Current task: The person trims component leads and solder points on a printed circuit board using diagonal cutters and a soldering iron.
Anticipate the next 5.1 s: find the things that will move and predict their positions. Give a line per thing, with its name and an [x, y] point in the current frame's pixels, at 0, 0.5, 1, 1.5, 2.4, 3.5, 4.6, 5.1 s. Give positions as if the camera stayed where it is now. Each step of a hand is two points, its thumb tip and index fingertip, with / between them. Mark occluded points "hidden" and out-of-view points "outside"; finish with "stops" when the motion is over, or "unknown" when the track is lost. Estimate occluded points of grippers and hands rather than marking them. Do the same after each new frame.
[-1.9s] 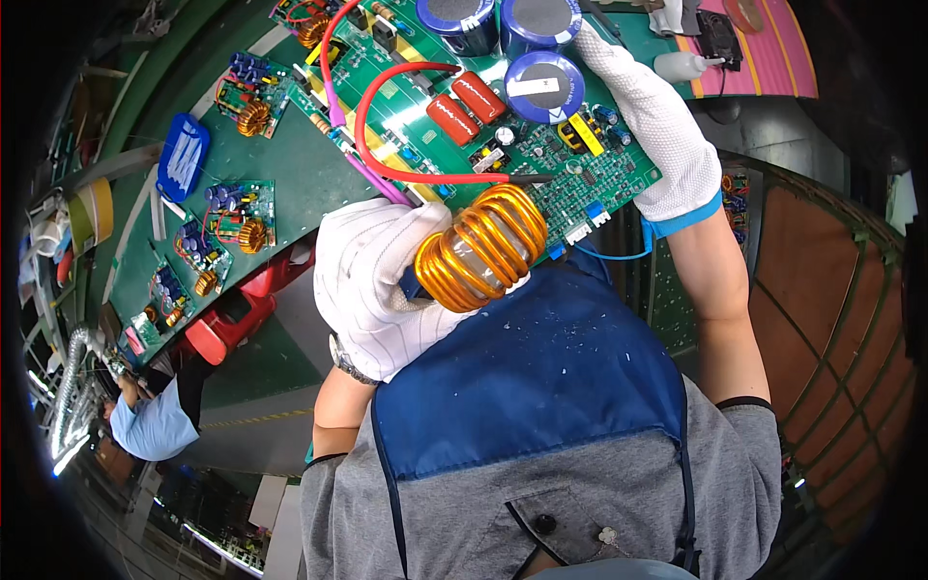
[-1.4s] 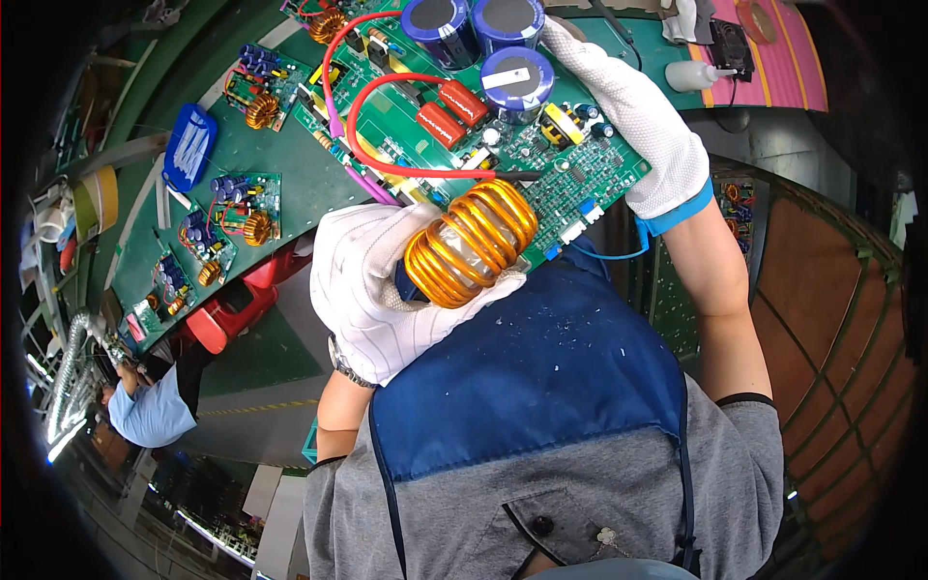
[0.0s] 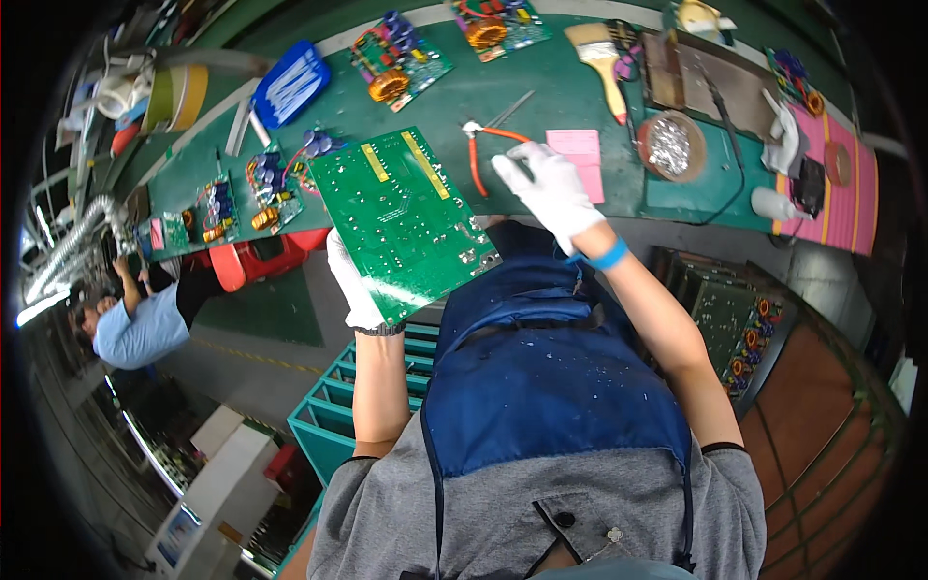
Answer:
large green circuit board: [403, 220] [345, 191] [336, 191] [364, 202] [400, 200] [415, 186] [436, 216] [430, 214]
orange-handled diagonal cutters: [483, 142] [483, 139] [472, 223] [489, 250] [529, 126] [476, 108] hidden hidden
left hand: [354, 215]/[376, 194] [303, 192]/[317, 174] [278, 198]/[305, 174] [292, 209]/[321, 180] [336, 202]/[362, 183] [343, 190]/[370, 166] [358, 193]/[383, 167] [360, 196]/[390, 168]
right hand: [501, 165]/[519, 151] [495, 171]/[503, 124] [481, 251]/[487, 216] [504, 277]/[506, 229] [522, 140]/[541, 120] [545, 174]/[477, 189] [553, 209]/[525, 176] [548, 181]/[516, 142]

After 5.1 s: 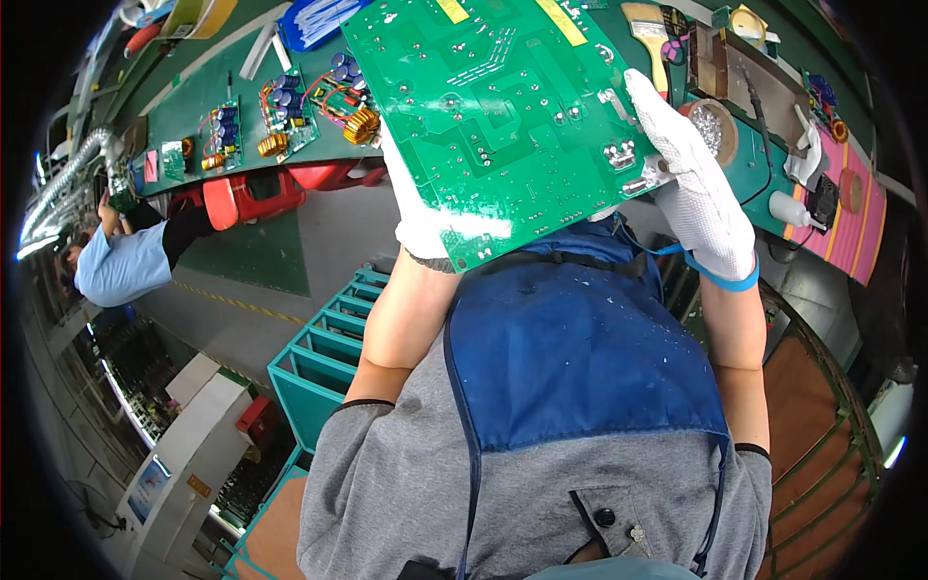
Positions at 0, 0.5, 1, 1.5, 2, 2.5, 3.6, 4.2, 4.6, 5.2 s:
large green circuit board: [505, 123] [500, 106] [534, 111] [546, 113] [543, 117] [557, 115] [548, 102] [570, 133] [574, 145] [565, 132]
left hand: [423, 93]/[465, 69] [429, 104]/[475, 76] [350, 125]/[439, 72] [359, 170]/[454, 112] [368, 186]/[460, 134] [377, 161]/[478, 106] [381, 106]/[482, 71] [418, 92]/[512, 79] [435, 99]/[510, 84] [406, 90]/[502, 75]
right hand: [646, 112]/[605, 74] [666, 113]/[619, 58] [682, 64]/[629, 41] [677, 27]/[626, 22] [702, 58]/[633, 15] [716, 56]/[639, 10] [700, 143]/[664, 93] [680, 202]/[660, 158] [656, 234]/[662, 181] [668, 225]/[671, 172]

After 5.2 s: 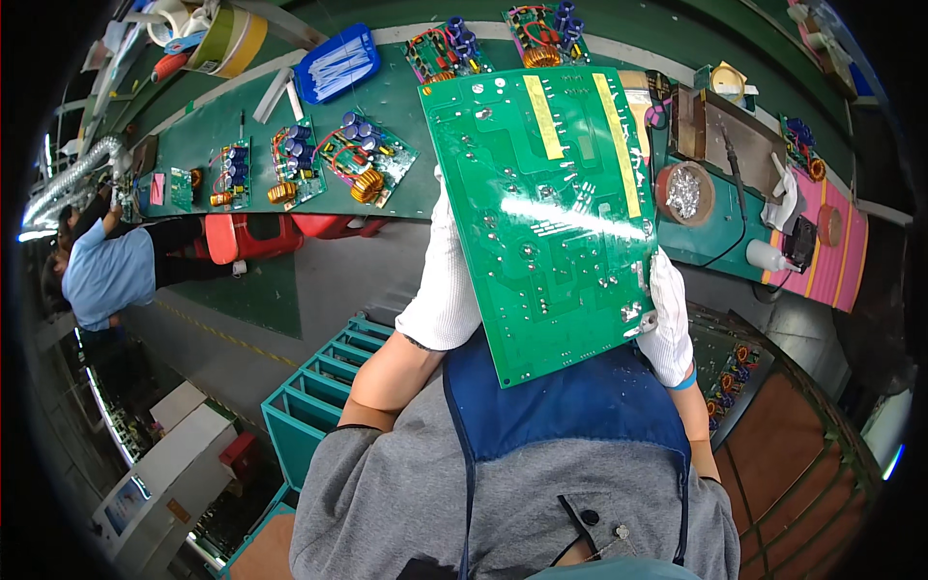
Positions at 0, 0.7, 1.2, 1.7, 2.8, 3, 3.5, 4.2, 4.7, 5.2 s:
large green circuit board: [551, 217] [544, 220] [548, 224] [554, 225] [527, 190] [541, 191] [536, 199] [525, 210] [534, 222] [536, 222]
soldering iron: [732, 159] [732, 159] [732, 159] [732, 159] [763, 200] [699, 248] [630, 274] [613, 292] [617, 288] [615, 276]
left hand: [423, 179]/[501, 169] [407, 178]/[498, 159] [446, 170]/[502, 154] [475, 192]/[516, 173] [437, 158]/[501, 151] [425, 155]/[511, 143] [451, 179]/[494, 166] [425, 188]/[495, 174] [439, 177]/[512, 172] [457, 176]/[514, 172]
right hand: [639, 290]/[641, 245] [635, 283]/[636, 240] [650, 245]/[624, 219] [645, 244]/[617, 223] [790, 224]/[770, 193] [757, 293]/[727, 255] [652, 342]/[640, 308] [625, 359]/[620, 320] [638, 352]/[628, 314] [636, 342]/[624, 314]

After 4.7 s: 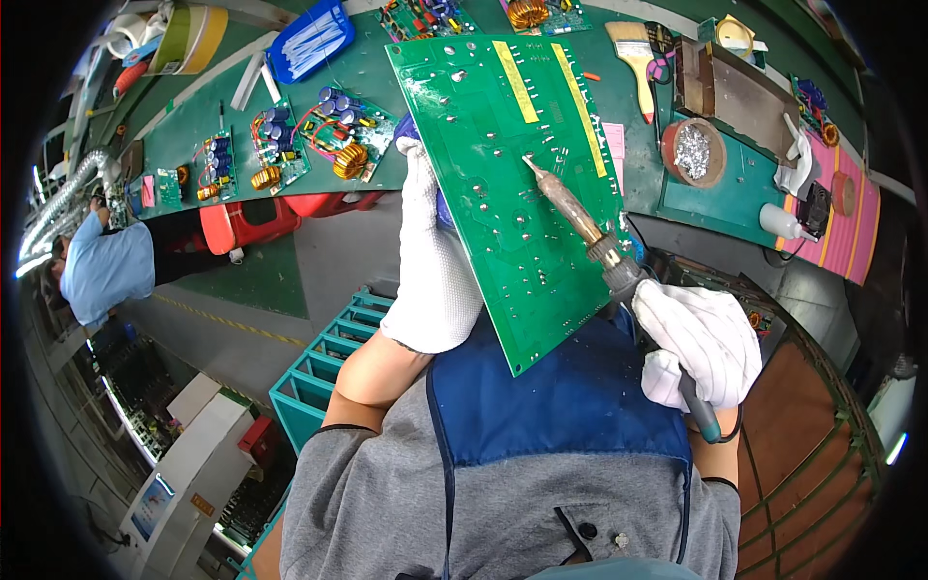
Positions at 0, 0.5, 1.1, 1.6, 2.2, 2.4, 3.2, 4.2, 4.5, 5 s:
large green circuit board: [519, 188] [522, 188] [534, 204] [499, 209] [533, 202] [541, 198] [544, 197] [545, 188] [541, 190] [535, 191]
soldering iron: [619, 271] [616, 257] [732, 223] [744, 124] [734, 120] stops
left hand: [400, 147]/[490, 132] [420, 143]/[494, 133] [429, 134]/[517, 128] [413, 175]/[442, 150] [427, 138]/[499, 119] [424, 139]/[493, 118] unknown
right hand: [647, 341]/[635, 296] [644, 330]/[631, 294] [775, 291]/[759, 243] [767, 162]/[750, 132] [699, 206]/[656, 196] [638, 271]/[623, 214] [633, 269]/[645, 216] [641, 259]/[641, 206] [637, 255]/[641, 199] [635, 252]/[635, 196]

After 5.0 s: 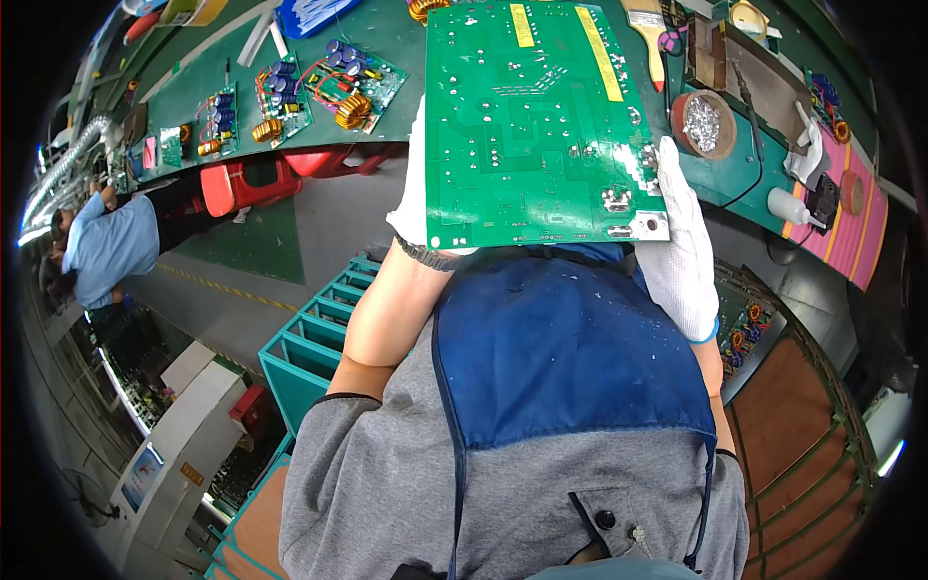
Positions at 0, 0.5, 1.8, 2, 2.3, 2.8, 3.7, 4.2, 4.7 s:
large green circuit board: [539, 128] [541, 131] [535, 123] [538, 121] [537, 120] [533, 122] [524, 136] [521, 141] [513, 138]
right hand: [643, 196]/[644, 141] [647, 211]/[647, 160] [664, 155]/[628, 124] [657, 147]/[618, 123] [656, 144]/[614, 120] [660, 148]/[622, 116] [642, 205]/[661, 131] [645, 201]/[674, 128] [635, 182]/[638, 135]

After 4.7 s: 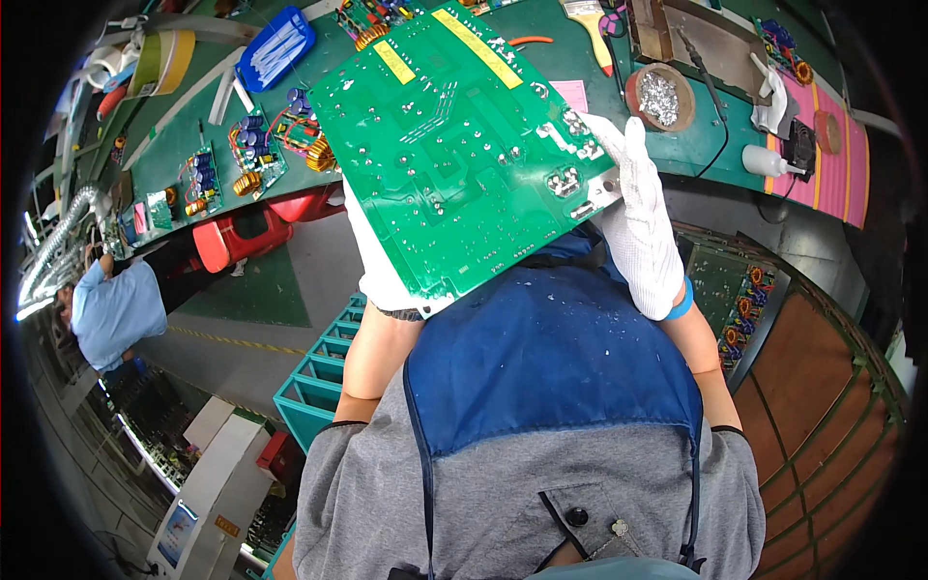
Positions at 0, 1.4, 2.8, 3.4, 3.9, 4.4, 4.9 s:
large green circuit board: [457, 152] [428, 147] [440, 136] [427, 145] [415, 142] [423, 132] [416, 124]
left hand: [365, 158]/[410, 130] [324, 205]/[367, 157] [355, 196]/[392, 165] unknown
right hand: [582, 168]/[579, 122] [556, 173]/[552, 151] [599, 146]/[567, 104] [583, 166]/[561, 114] [595, 171]/[554, 119] [613, 145]/[557, 119] [619, 153]/[565, 116]

